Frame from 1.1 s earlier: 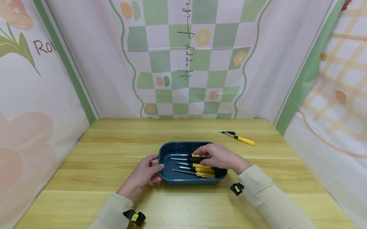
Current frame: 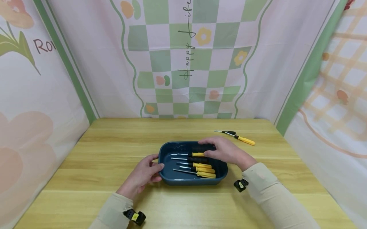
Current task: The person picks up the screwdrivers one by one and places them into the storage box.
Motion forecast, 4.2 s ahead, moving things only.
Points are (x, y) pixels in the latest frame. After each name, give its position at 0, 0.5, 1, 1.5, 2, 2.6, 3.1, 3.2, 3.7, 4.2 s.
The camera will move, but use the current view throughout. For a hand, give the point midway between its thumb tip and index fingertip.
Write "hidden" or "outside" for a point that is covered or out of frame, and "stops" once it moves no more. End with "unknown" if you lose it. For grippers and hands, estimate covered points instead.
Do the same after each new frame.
right hand: (209, 148) (212, 143) (218, 138) (223, 136) (229, 134) (235, 133) (239, 134) (240, 134) (244, 135) (245, 137)

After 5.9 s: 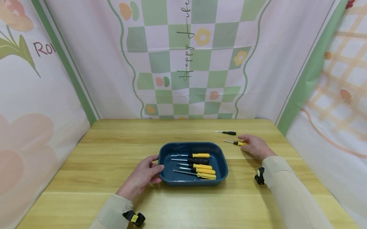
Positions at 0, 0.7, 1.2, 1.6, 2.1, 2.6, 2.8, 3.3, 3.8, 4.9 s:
yellow-handled screwdriver with black collar: (240, 144) (239, 145) (239, 146) (238, 146) (236, 143) (235, 140) (234, 140) (231, 138) (225, 139) (213, 143)
right hand: (247, 142) (247, 146) (246, 146) (246, 146) (244, 143) (243, 140) (242, 140) (239, 139) (234, 139) (221, 142)

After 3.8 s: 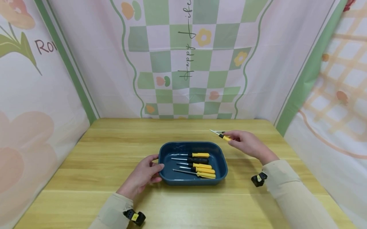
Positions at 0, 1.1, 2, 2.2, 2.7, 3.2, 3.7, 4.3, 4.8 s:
yellow-handled screwdriver with black collar: (225, 138) (213, 142) (203, 151) (201, 153) (197, 160) (195, 165) (195, 169) (194, 172) (195, 174)
right hand: (234, 138) (221, 141) (212, 150) (210, 153) (206, 159) (203, 163) (203, 168) (203, 171) (205, 172)

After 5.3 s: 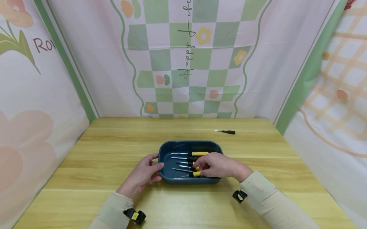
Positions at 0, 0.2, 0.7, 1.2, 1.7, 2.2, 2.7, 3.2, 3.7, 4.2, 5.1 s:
right hand: (205, 171) (204, 172) (205, 172) (205, 172) (205, 172) (204, 170) (205, 161) (208, 152) (213, 142) (217, 136) (226, 130)

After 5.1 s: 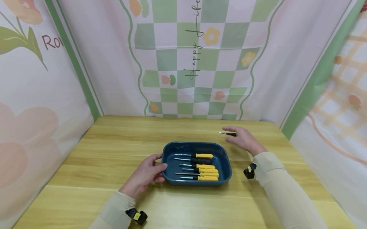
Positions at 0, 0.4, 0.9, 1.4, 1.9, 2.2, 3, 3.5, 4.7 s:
right hand: (231, 132) (235, 132) (235, 131) (235, 132) (234, 133) (234, 134) (233, 136) (234, 138) (233, 141)

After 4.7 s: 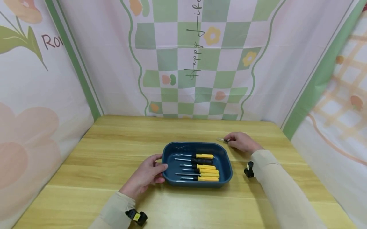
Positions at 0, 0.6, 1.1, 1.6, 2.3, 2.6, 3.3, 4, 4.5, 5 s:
small black-handled screwdriver: (227, 141) (225, 137) (226, 135) (224, 134) (215, 137) (211, 138) (203, 144) (198, 152) (197, 156) (197, 156)
right hand: (234, 141) (233, 137) (234, 136) (232, 134) (223, 137) (219, 139) (212, 145) (207, 151) stops

